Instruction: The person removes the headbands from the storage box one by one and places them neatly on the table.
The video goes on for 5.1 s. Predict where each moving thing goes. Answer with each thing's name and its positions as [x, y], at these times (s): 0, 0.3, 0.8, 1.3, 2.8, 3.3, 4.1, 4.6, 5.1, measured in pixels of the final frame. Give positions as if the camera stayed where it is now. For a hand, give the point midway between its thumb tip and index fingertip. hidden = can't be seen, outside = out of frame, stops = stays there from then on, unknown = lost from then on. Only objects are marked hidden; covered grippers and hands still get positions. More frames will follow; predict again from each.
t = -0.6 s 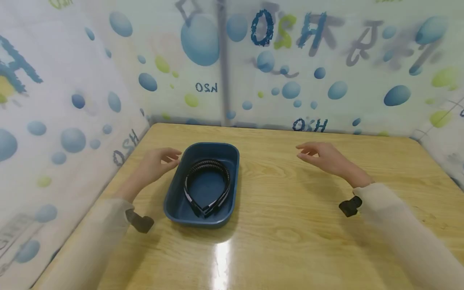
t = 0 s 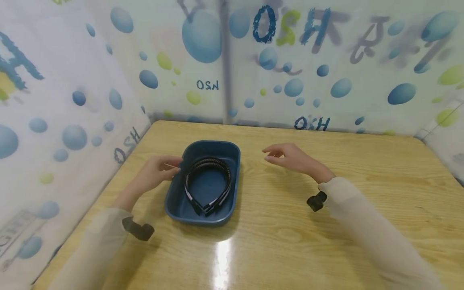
black toothed headband: [209, 182] [209, 182] [209, 182] [209, 182] [209, 181] [209, 180] [212, 176] [224, 159] [238, 154]
right hand: [260, 155] [248, 153] [230, 149] [213, 154] [204, 159] [203, 157] [208, 152] [218, 138] [233, 131]

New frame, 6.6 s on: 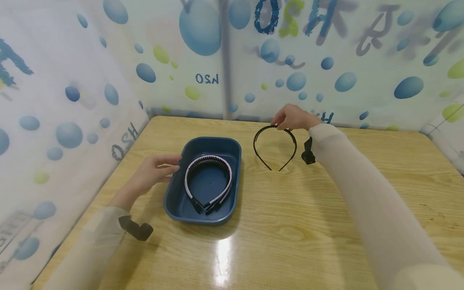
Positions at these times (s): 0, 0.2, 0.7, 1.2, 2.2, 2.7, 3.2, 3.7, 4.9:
right hand: [271, 126] [273, 128] [272, 130] [271, 133] [270, 136] [270, 134] [268, 130] [257, 128] [240, 140]

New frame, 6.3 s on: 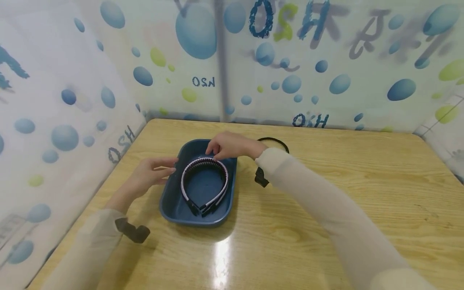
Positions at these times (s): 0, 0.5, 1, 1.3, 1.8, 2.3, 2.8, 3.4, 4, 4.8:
pale pink toothed headband: [204, 184] [204, 184] [204, 184] [204, 184] [204, 184] [205, 183] [205, 183] [205, 181] [203, 179] [206, 171]
right hand: [206, 156] [199, 156] [192, 156] [188, 158] [192, 159] [195, 160] [195, 158] [194, 156] [189, 155] [193, 146]

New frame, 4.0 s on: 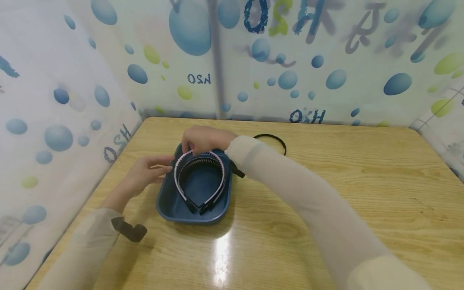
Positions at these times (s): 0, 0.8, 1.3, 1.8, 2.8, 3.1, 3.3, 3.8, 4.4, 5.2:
pale pink toothed headband: [199, 177] [203, 169] [214, 161] [224, 154] [251, 151] [260, 151] [267, 152] [282, 152] [294, 152] [308, 151]
right hand: [185, 153] [189, 144] [202, 136] [212, 131] [240, 127] [249, 128] [256, 128] [270, 129] [282, 130] [294, 130]

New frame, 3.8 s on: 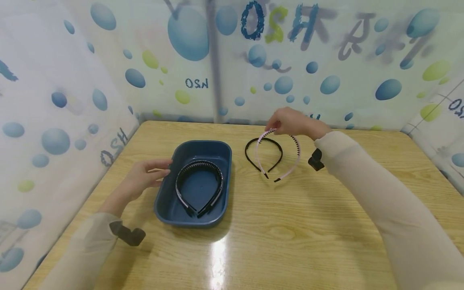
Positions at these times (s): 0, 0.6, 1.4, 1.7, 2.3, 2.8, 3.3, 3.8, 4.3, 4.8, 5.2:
pale pink toothed headband: [278, 155] [290, 154] [303, 153] [304, 155] [303, 155] [301, 155] [302, 157] stops
right hand: [266, 132] [278, 133] [290, 133] [291, 134] [291, 138] [289, 141] [289, 142] [289, 142] [287, 137] [281, 133] [271, 133]

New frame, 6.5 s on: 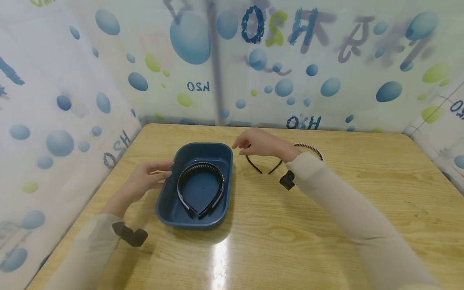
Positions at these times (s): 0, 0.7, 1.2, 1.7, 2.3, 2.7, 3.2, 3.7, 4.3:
right hand: [232, 151] [209, 159] [202, 157] [198, 154] [194, 154] [191, 157] [189, 164] stops

